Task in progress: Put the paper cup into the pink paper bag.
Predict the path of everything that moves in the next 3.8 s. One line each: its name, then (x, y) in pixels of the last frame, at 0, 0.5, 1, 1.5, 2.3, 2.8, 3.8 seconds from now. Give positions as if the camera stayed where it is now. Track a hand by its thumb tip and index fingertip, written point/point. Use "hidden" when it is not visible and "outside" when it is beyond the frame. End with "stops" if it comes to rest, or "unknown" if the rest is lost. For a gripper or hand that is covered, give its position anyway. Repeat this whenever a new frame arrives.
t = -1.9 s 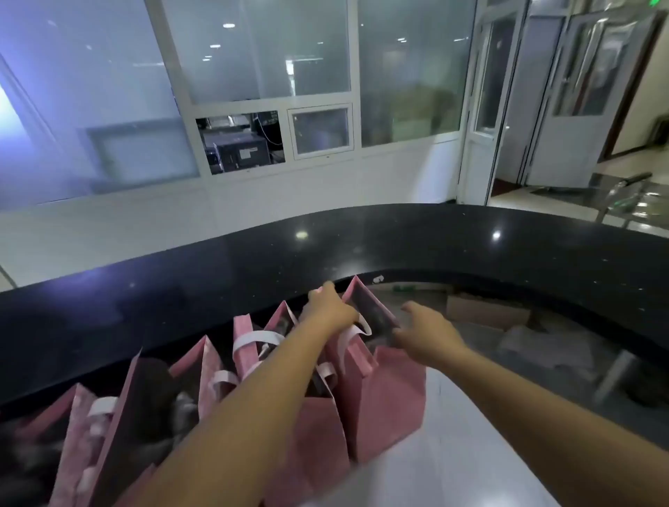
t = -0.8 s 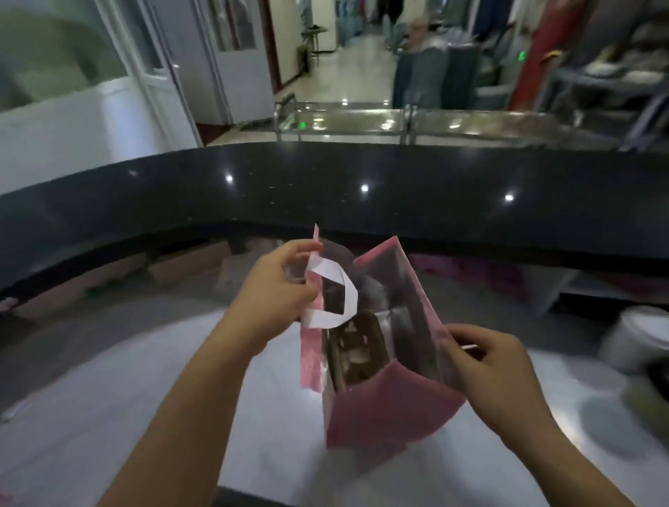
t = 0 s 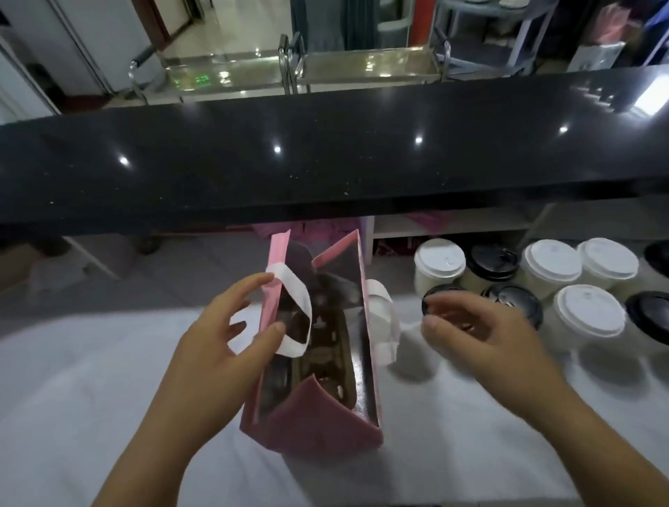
pink paper bag with white handles: (317, 355) (327, 347) (308, 356) (270, 377) (269, 359) (280, 354) (271, 375)
paper cup with white lid: (438, 266) (429, 267) (421, 243) (271, 287) (302, 380) (309, 384) (322, 386)
left hand: (283, 316)/(276, 272) (305, 368)/(274, 288) (296, 308)/(289, 241) (234, 299)/(233, 258) (211, 308)/(210, 267) (217, 308)/(220, 268) (232, 312)/(230, 257)
right hand: (417, 328)/(417, 309) (424, 284)/(410, 239) (418, 271)/(408, 210) (266, 326)/(236, 234) (300, 395)/(268, 344) (314, 378)/(283, 352) (305, 329)/(297, 287)

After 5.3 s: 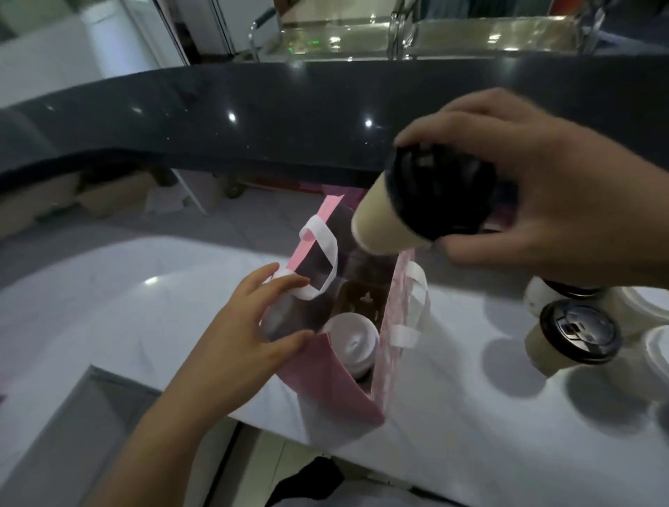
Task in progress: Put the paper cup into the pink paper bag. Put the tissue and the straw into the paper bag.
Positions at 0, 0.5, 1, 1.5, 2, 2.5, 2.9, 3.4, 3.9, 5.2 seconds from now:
pink paper bag with white handles: (340, 324) (357, 334) (382, 324) (385, 322) (384, 328) (389, 339) (389, 323) stops
paper cup with black lid: (423, 199) (326, 262) (325, 285) (336, 296) (341, 296) (328, 296) (306, 300) hidden hidden hidden
left hand: (315, 331)/(317, 283) (268, 353)/(265, 255) (259, 366)/(246, 242) (250, 370)/(250, 244) (256, 373)/(258, 243) (262, 350)/(263, 244) (359, 360)/(337, 214) outside outside outside
right hand: (444, 254)/(396, 144) (325, 288)/(300, 235) (338, 297)/(305, 264) (359, 305)/(323, 280) (367, 310)/(334, 281) (361, 301)/(337, 277) (450, 393)/(512, 325) outside outside outside

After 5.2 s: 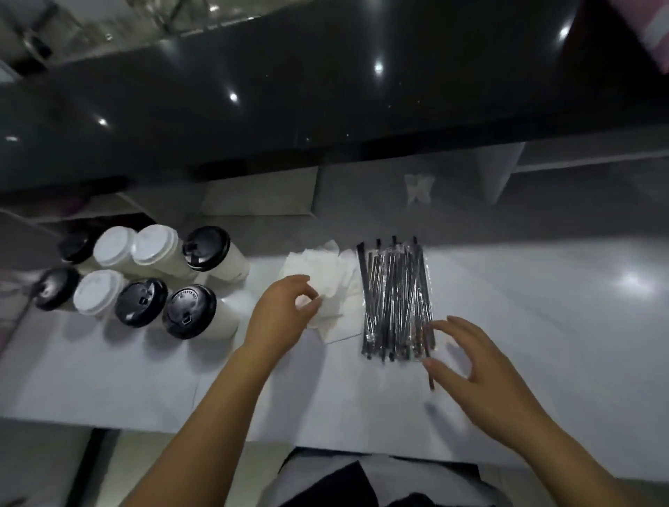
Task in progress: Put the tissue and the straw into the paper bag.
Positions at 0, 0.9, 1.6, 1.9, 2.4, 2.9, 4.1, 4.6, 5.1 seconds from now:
white tissues: (317, 274) (443, 353) (403, 361) (375, 354) (381, 322) (389, 330) (482, 356) (476, 328) (443, 306)
black wrapped straws: hidden hidden hidden hidden hidden hidden (379, 299) (376, 309) (438, 314)
left hand: (321, 298)/(319, 304) (331, 332)/(325, 299) (299, 290)/(305, 284) (292, 291)/(292, 275) (354, 308)/(358, 288) (365, 336)/(367, 313) (384, 315)/(381, 299) (381, 316)/(376, 298) (421, 338)/(430, 318)
right hand: (422, 361)/(422, 323) (455, 362)/(454, 365) (426, 368)/(421, 369) (393, 359)/(389, 360) (404, 319)/(410, 312) (416, 317)/(425, 285) (513, 350)/(503, 344) (501, 317)/(493, 314) (468, 302)/(455, 288)

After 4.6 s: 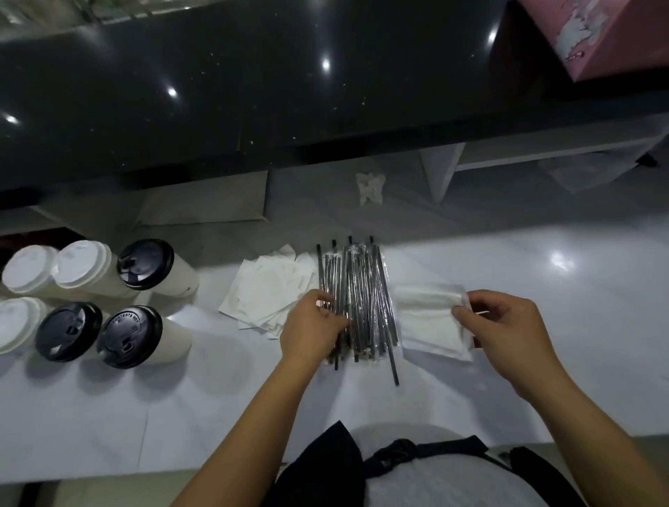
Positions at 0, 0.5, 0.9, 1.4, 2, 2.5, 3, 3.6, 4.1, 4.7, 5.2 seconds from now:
white tissues: (433, 321) (400, 303) (409, 309) (403, 320) (412, 335) (429, 342) (421, 366) (255, 450) outside outside outside
black wrapped straws: (337, 312) (397, 312) (409, 323) (403, 331) (407, 338) (430, 331) (443, 317) (227, 411) outside outside outside
left hand: (342, 318)/(336, 300) (383, 337)/(390, 317) (395, 349)/(390, 334) (394, 347)/(392, 339) (404, 345)/(409, 311) (399, 358)/(416, 332) (432, 403)/(427, 353) (238, 466)/(211, 460) outside outside outside
right hand: (454, 308)/(446, 306) (423, 297)/(411, 285) (421, 307)/(412, 299) (409, 318)/(403, 308) (417, 323)/(411, 311) (433, 329)/(434, 309) (428, 341)/(421, 334) (258, 461)/(257, 415) outside outside outside

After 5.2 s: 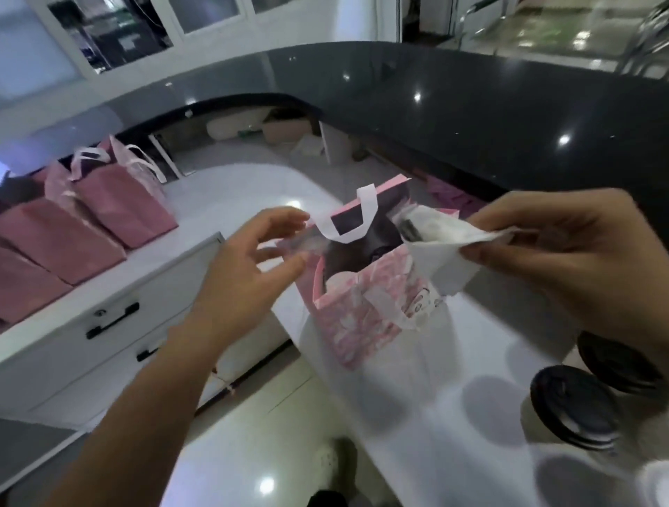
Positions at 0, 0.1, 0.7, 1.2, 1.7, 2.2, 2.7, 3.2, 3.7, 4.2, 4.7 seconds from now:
pink paper bag with white handles: (366, 282) (366, 282) (351, 268) (350, 266) (354, 263) (380, 280) (373, 288) (361, 343) (358, 332) (379, 328) (397, 329)
paper cup with white lid: (341, 282) (341, 282) (341, 282) (341, 282) (341, 282) (341, 282) (331, 270) (319, 328) (318, 309) hidden hidden
paper cup with black lid: hidden (379, 263) (379, 263) (379, 263) (379, 263) (379, 263) (386, 271) (380, 340) (379, 321) hidden hidden
white tissues: (447, 246) (418, 201) (333, 224) (327, 228) hidden hidden hidden hidden hidden hidden hidden
black wrapped straws: (411, 231) (386, 192) hidden hidden hidden hidden hidden hidden hidden hidden hidden
left hand: (315, 258)/(314, 222) (332, 237)/(330, 184) (303, 197)/(327, 158) (302, 188)/(322, 146) (314, 189)/(331, 157) (255, 231)/(273, 199) (310, 354)/(312, 304) (268, 398)/(285, 346) (268, 341)/(294, 281) (308, 290)/(316, 279) (335, 274)/(319, 237)
right hand: (468, 255)/(455, 237) (437, 211)/(425, 191) (356, 213)/(342, 208) (342, 224)/(329, 217) (438, 190)/(435, 196) (447, 232)/(424, 256) (430, 284)/(404, 286) (441, 367)/(407, 354) (401, 373)/(395, 317) (439, 298)/(435, 290) (467, 288)/(491, 258)

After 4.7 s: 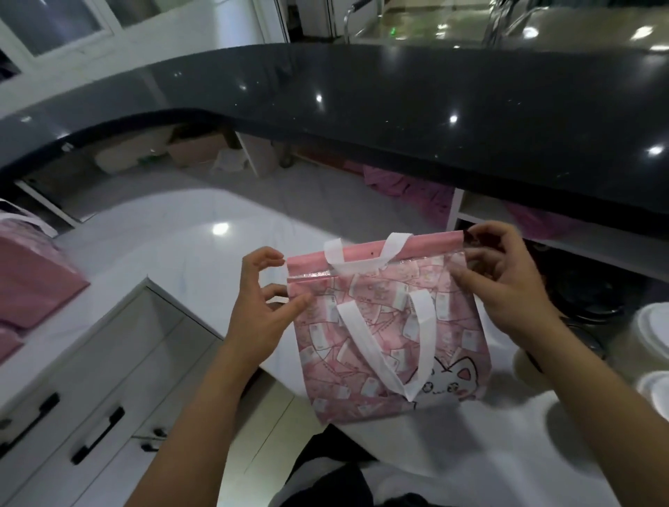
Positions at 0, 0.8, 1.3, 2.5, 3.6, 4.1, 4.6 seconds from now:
pink paper bag with white handles: (385, 329) (387, 335) (390, 348) (361, 368) (359, 370) (361, 372) (377, 345)
left hand: (313, 292)/(285, 256) (320, 293)/(340, 226) (309, 317)/(330, 298) (277, 324)/(299, 308) (280, 329)/(300, 316) (268, 336)/(284, 329) (346, 410)/(339, 345)
right hand: (450, 270)/(467, 235) (457, 277)/(459, 243) (473, 300)/(448, 299) (505, 323)/(492, 292) (419, 319)/(419, 322) (445, 304)/(437, 301) (413, 246)/(422, 227)

